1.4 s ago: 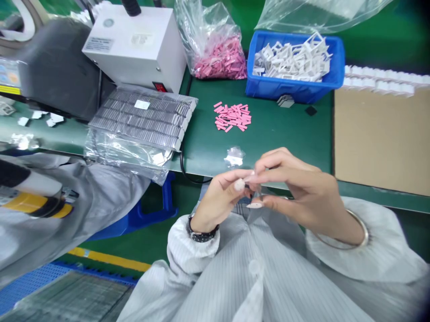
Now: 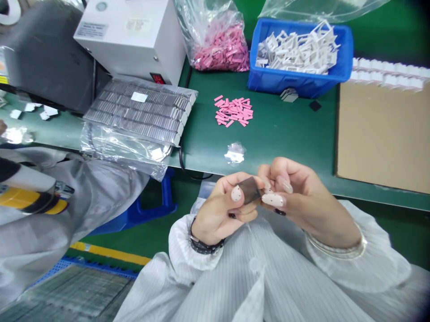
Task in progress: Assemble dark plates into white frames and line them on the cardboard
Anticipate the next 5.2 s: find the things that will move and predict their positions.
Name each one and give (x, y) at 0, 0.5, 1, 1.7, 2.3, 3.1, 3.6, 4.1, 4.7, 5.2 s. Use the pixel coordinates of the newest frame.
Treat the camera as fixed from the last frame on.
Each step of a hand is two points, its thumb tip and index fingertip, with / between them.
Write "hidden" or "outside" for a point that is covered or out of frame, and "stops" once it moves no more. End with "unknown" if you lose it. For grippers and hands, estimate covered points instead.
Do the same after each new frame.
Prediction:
dark square plate: (249, 190) (247, 191) (246, 190) (244, 190) (245, 190) (252, 195) (259, 196) stops
left hand: (237, 189)/(262, 192) (239, 193)/(262, 195) (240, 191)/(259, 193) (237, 188)/(256, 193) (237, 189)/(257, 194) (247, 187)/(256, 202) (257, 189)/(258, 204) (254, 187)/(253, 204) (269, 197)/(258, 202) (267, 204)/(255, 204)
right hand: (262, 195)/(289, 194) (261, 196)/(286, 194) (259, 196)/(284, 195) (256, 196)/(281, 195) (256, 198)/(281, 195) (255, 214)/(276, 207) (260, 208)/(276, 207) (260, 203)/(273, 208) (255, 214)/(272, 209) (263, 204)/(273, 220)

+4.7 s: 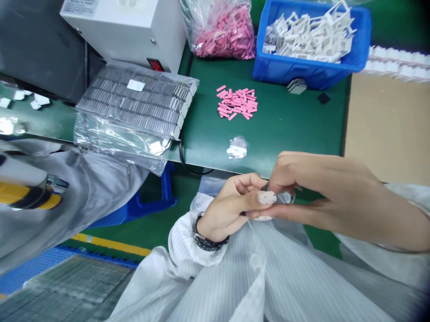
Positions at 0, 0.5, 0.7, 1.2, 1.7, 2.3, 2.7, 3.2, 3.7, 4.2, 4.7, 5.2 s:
dark square plate: (266, 191) (266, 193) (266, 195) (263, 197) (259, 201) (259, 203) (257, 203) (257, 205) (259, 205) (260, 208) (258, 206) (258, 199)
left hand: (277, 195)/(262, 200) (275, 202)/(259, 202) (274, 205)/(262, 204) (259, 198)/(274, 203) (250, 196)/(274, 208) (247, 193)/(265, 209) (242, 190)/(259, 214) (242, 194)/(266, 214) (243, 196)/(264, 214) (248, 198)/(271, 216) (247, 198)/(261, 215) (255, 207)/(263, 210)
right hand: (261, 213)/(279, 208) (271, 203)/(280, 220) (272, 204)/(281, 220) (278, 185)/(277, 183) (273, 194)/(275, 204) (271, 196)/(275, 203) (272, 196)/(265, 201) (273, 199)/(264, 201) (273, 200)/(264, 201) (274, 201)/(268, 204) (268, 200)/(260, 200) (270, 204)/(271, 188)

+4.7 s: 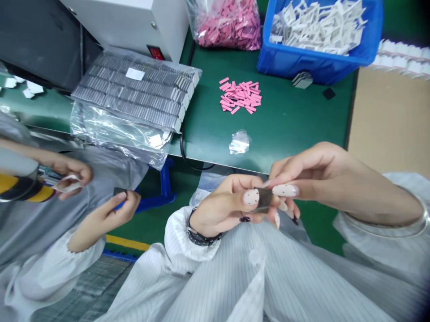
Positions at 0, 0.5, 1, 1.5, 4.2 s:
dark square plate: (263, 199) (264, 193) (263, 189) (259, 185) (160, 215)
left hand: (254, 190)/(265, 210) (262, 200)/(267, 204) (278, 209)/(267, 194) (267, 198)/(260, 188) (138, 217)/(179, 206)
right hand: (274, 194)/(265, 194) (276, 197)/(278, 181) (275, 196)/(278, 194) (271, 195)/(283, 199) (238, 160)/(242, 129)

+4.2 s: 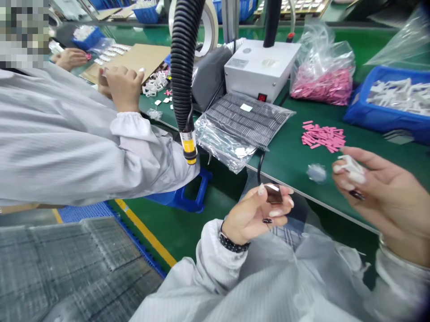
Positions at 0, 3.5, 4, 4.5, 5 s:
dark square plate: (273, 193) (200, 166) (190, 181) (190, 187) (191, 168)
white plastic frame: (352, 168) (220, 183) (200, 162) (197, 167) (226, 154)
left hand: (262, 187)/(285, 194) (198, 164)/(206, 163) (201, 176)/(197, 177) (203, 180)/(198, 182) (198, 166)/(193, 166)
right hand: (347, 176)/(343, 155) (220, 176)/(211, 181) (202, 160)/(198, 160) (194, 160)/(192, 165) (225, 153)/(223, 147)

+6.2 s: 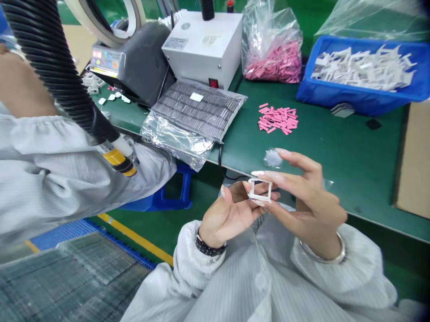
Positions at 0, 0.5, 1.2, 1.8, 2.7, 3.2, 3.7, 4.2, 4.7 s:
dark square plate: (238, 191) (253, 194) (295, 178) (280, 194) (291, 187) (291, 184) (279, 195) (277, 196) (274, 195)
white plastic frame: (260, 190) (269, 188) (260, 173) (258, 173) (265, 184) (261, 182) (268, 193) (275, 195) (274, 195)
left hand: (225, 187)/(251, 191) (245, 190)/(265, 192) (252, 178)/(256, 177) (252, 181)/(252, 158) (259, 180)/(263, 173) (269, 189)/(266, 175) (266, 195)/(269, 174) (268, 195)/(274, 181) (260, 192)/(281, 188)
right hand: (263, 193)/(265, 183) (261, 207)/(257, 179) (285, 188)/(293, 170) (270, 208)/(272, 185) (283, 199)/(287, 179) (288, 197)/(287, 178) (276, 203)/(274, 195) (275, 200)/(268, 195) (271, 201)/(266, 190)

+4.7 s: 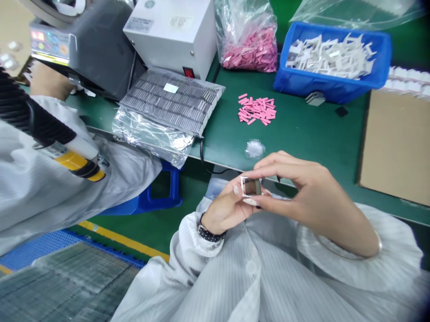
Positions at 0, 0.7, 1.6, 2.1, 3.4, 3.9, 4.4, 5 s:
left hand: (238, 186)/(260, 179) (239, 193)/(263, 188) (249, 193)/(255, 175) (260, 207)/(247, 182) (259, 204)/(250, 183) (263, 205)/(250, 184) (265, 205)/(251, 186) (264, 206)/(254, 183)
right hand: (249, 193)/(243, 184) (253, 207)/(242, 178) (258, 194)/(259, 178) (257, 208)/(262, 191) (260, 204)/(265, 188) (278, 182)/(270, 183) (270, 184)/(271, 185) (265, 181)/(272, 184)

